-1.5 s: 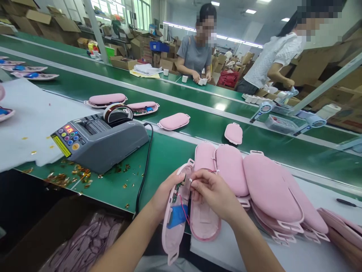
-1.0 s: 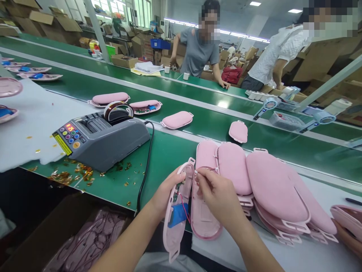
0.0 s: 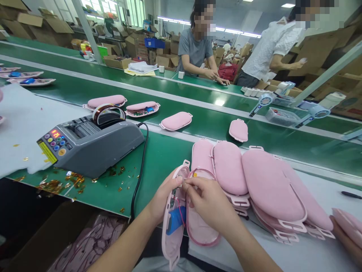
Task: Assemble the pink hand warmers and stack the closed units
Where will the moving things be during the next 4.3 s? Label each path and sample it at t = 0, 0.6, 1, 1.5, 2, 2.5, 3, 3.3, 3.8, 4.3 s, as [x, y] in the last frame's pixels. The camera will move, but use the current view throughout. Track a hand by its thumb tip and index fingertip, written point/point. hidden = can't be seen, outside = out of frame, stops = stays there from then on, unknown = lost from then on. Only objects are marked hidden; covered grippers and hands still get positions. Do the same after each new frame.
pink hand warmer: [188, 213] [185, 214] [184, 213] [188, 215] [188, 217] [190, 212] [191, 198] [183, 198] [195, 196] [187, 196]
right hand: [191, 185]/[189, 196] [196, 177]/[190, 181] [194, 178]/[190, 175] [191, 194]/[194, 205] [191, 194]/[195, 202] [205, 191]/[202, 193] [209, 215]/[210, 200] [201, 218]/[202, 202] [191, 220]/[204, 199] [201, 210]/[208, 185]

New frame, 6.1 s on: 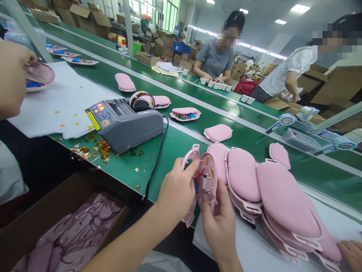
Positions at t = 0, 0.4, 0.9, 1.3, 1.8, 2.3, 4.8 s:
pink hand warmer: [200, 184] [199, 181] [197, 180] [201, 179] [202, 179] [203, 178] [198, 251]
left hand: [188, 174]/[200, 161] [189, 173]/[200, 167] [191, 173]/[190, 146] [190, 173]/[188, 146] [188, 172]/[186, 145] [188, 171]/[188, 149] unknown
right hand: [205, 195]/[213, 177] [201, 193]/[210, 172] [203, 189]/[208, 170] [209, 189]/[214, 171] [214, 191]/[219, 173] [207, 191]/[214, 172] [228, 188]/[214, 216]

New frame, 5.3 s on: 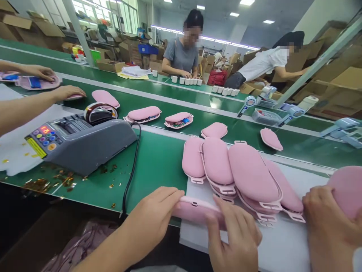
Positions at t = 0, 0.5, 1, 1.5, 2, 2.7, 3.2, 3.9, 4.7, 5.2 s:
pink hand warmer: [198, 212] [200, 220] [200, 227] [196, 213] [206, 223] [212, 117] [222, 122] stops
pink hand warmer: [179, 120] [179, 120] [179, 120] [179, 120] [179, 120] [191, 122] [192, 99] [181, 193] [178, 213] [193, 211]
left hand: [173, 204]/[185, 201] [179, 210]/[189, 202] [187, 222]/[192, 212] [180, 217]/[187, 203] [193, 244]/[211, 234] [198, 125]/[189, 114] [213, 81]/[204, 97] [200, 219]/[182, 158] [164, 222]/[180, 179] [177, 246]/[192, 184]
right hand: [212, 214]/[212, 202] [209, 230]/[206, 212] [352, 202]/[298, 201] outside/[348, 184] [216, 245]/[216, 227] [210, 114]/[211, 117] [219, 91]/[218, 94] [203, 196]/[197, 167] [197, 197]/[202, 180] [196, 219]/[213, 200]

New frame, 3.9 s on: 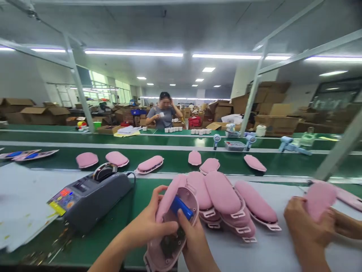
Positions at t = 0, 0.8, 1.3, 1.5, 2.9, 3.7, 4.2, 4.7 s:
pink hand warmer: [173, 223] [175, 254] [191, 253] [178, 241] [162, 252] [167, 255] [165, 261] [162, 262]
black-handled screwdriver: hidden hidden hidden hidden hidden [219, 250] [204, 248] [184, 245]
left hand: [177, 222]/[168, 190] [159, 243]/[171, 212] outside/[181, 215] [166, 251]/[179, 211] [156, 228]/[154, 222] [154, 229]/[159, 218] [155, 227]/[161, 219] [157, 231]/[160, 222]
right hand: [179, 210]/[180, 196] [183, 221]/[190, 211] [187, 245]/[204, 229] [193, 252]/[197, 236] [192, 230]/[188, 219] [215, 246]/[217, 238] unknown

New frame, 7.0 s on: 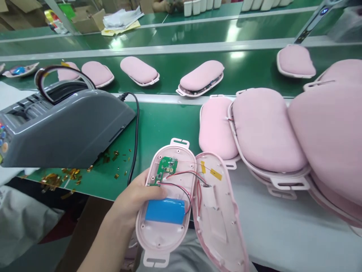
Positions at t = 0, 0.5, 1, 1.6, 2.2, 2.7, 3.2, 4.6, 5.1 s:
pink hand warmer: [186, 202] [183, 210] [181, 200] [184, 175] [181, 178] [173, 172] [169, 178] [190, 179] [191, 177]
left hand: [171, 196]/[174, 171] [174, 199]/[175, 174] [178, 173]/[179, 142] [176, 158]/[161, 127] [167, 167]/[168, 119] [160, 163]/[173, 112] [156, 170]/[162, 119] [160, 171]/[164, 124] [161, 168]/[161, 126]

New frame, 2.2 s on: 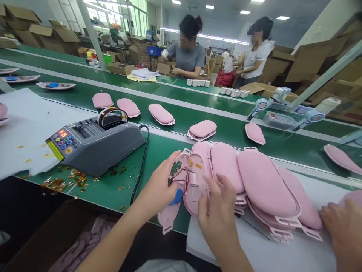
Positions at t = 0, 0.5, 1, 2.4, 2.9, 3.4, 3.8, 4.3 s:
pink hand warmer: [182, 187] [176, 186] [173, 188] [187, 189] [188, 188] [189, 188] [190, 190] [187, 192]
right hand: [207, 195]/[201, 177] [195, 189]/[187, 185] [188, 174]/[185, 180] [183, 173]/[184, 179] [183, 173]/[183, 181] [182, 174]/[183, 184] [182, 176]/[183, 183] [190, 172]/[183, 176]

